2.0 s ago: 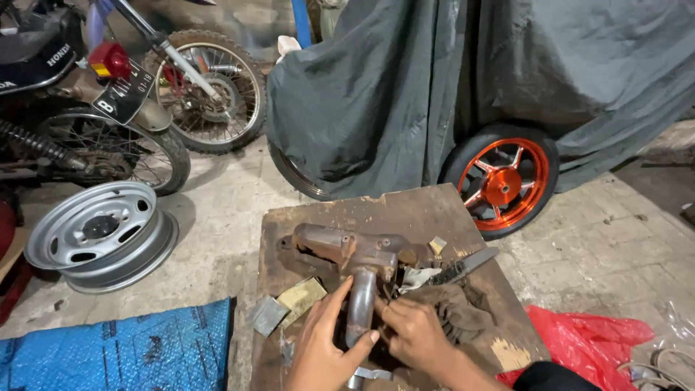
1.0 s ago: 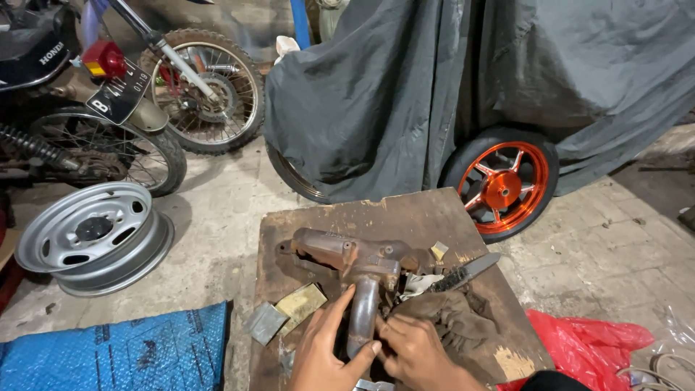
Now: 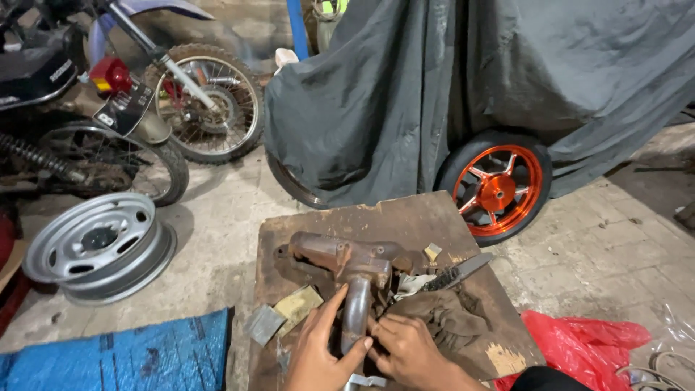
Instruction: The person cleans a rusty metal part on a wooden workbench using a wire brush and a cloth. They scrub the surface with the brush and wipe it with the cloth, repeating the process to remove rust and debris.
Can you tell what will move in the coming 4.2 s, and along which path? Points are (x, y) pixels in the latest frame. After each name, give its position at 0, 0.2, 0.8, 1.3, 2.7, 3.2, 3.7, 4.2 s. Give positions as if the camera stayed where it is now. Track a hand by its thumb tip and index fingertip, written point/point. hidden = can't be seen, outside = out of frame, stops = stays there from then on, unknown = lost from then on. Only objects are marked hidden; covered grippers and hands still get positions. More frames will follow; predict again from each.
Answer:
right hand: (366, 341)/(361, 319) (386, 336)/(365, 308) (379, 328)/(373, 319) (372, 327)/(377, 326) (379, 323)/(386, 335) (366, 335)/(368, 323) (374, 324)/(381, 335) (378, 321)/(385, 330)

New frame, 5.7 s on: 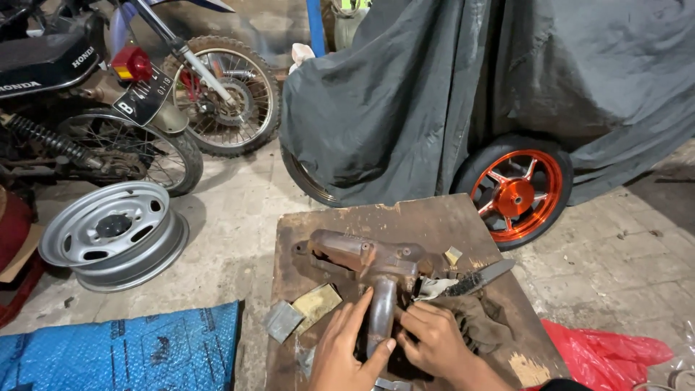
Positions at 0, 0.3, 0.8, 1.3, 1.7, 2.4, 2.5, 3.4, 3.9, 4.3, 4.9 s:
right hand: (396, 325)/(400, 324) (390, 333)/(401, 333) (389, 339)/(402, 343) (405, 328)/(402, 324) (396, 334)/(406, 344) (397, 331)/(409, 343) (399, 321)/(410, 330) (404, 329)/(404, 333) (389, 338)/(397, 334) (397, 338)/(398, 336) (405, 326)/(405, 332)

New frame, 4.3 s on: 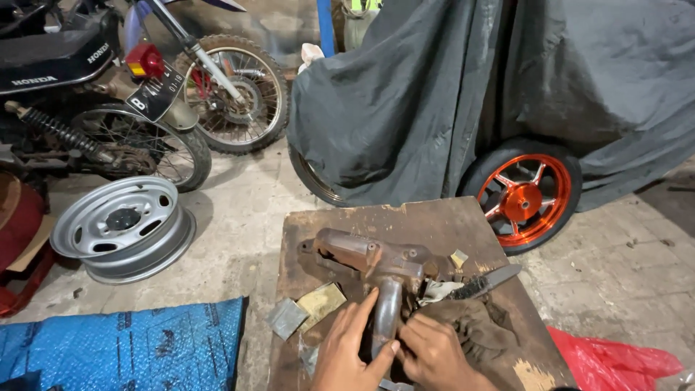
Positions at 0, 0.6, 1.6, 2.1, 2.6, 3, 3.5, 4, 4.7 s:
small piece of sandpaper: hidden hidden hidden hidden hidden (402, 305) (397, 312) (393, 318) hidden
right hand: (400, 338)/(401, 336) (409, 326)/(409, 332) (412, 324)/(413, 334) (391, 336)/(393, 328) (397, 317)/(400, 325) (396, 315)/(392, 307) (391, 312)/(393, 317) (388, 317)/(399, 334) (409, 323)/(398, 310)

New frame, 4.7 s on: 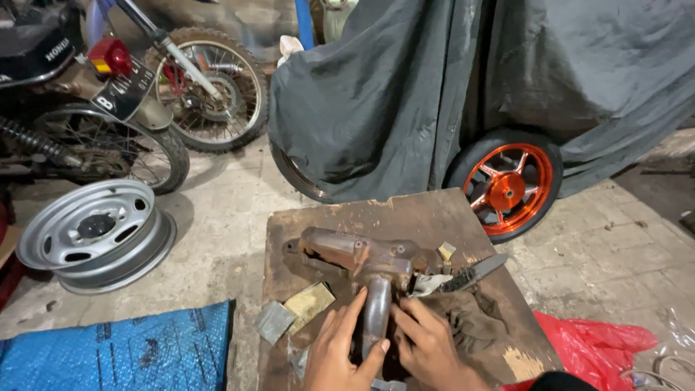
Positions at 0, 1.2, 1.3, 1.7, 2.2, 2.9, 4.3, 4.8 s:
right hand: (402, 321)/(390, 308) (391, 335)/(385, 304) (395, 338)/(381, 309) (390, 342)/(380, 312) (397, 330)/(388, 301) (395, 328)/(386, 306) (388, 342)/(384, 315) (394, 329)/(387, 304)

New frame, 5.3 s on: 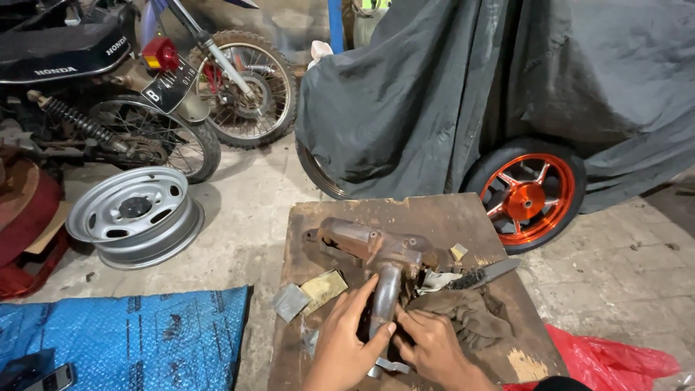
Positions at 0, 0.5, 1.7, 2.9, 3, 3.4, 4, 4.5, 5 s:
right hand: (394, 330)/(390, 304) (406, 323)/(395, 297) (393, 322)/(392, 296) (407, 321)/(395, 291) (396, 326)/(394, 304) (398, 328)/(392, 306) (395, 327)/(394, 303) (394, 319)/(393, 290) (394, 329)/(390, 304)

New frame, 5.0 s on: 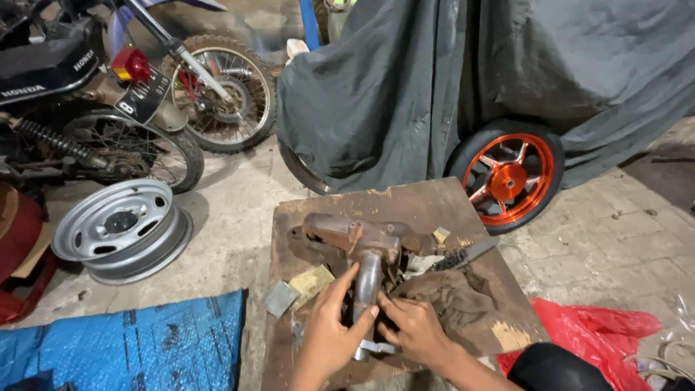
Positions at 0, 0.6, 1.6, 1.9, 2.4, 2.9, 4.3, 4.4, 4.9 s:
left hand: (374, 306)/(357, 262) (382, 312)/(355, 267) (385, 319)/(356, 271) (385, 324)/(357, 280) (376, 309)/(364, 276) (377, 310)/(358, 274) (376, 309)/(359, 272) (376, 309)/(359, 272) (376, 306)/(364, 274)
right hand: (381, 317)/(375, 293) (382, 315)/(369, 288) (380, 317)/(378, 288) (384, 320)/(374, 300) (380, 307)/(367, 296) (384, 301)/(373, 286) (378, 331)/(388, 318) (382, 322)/(381, 293) (384, 306)/(383, 303)

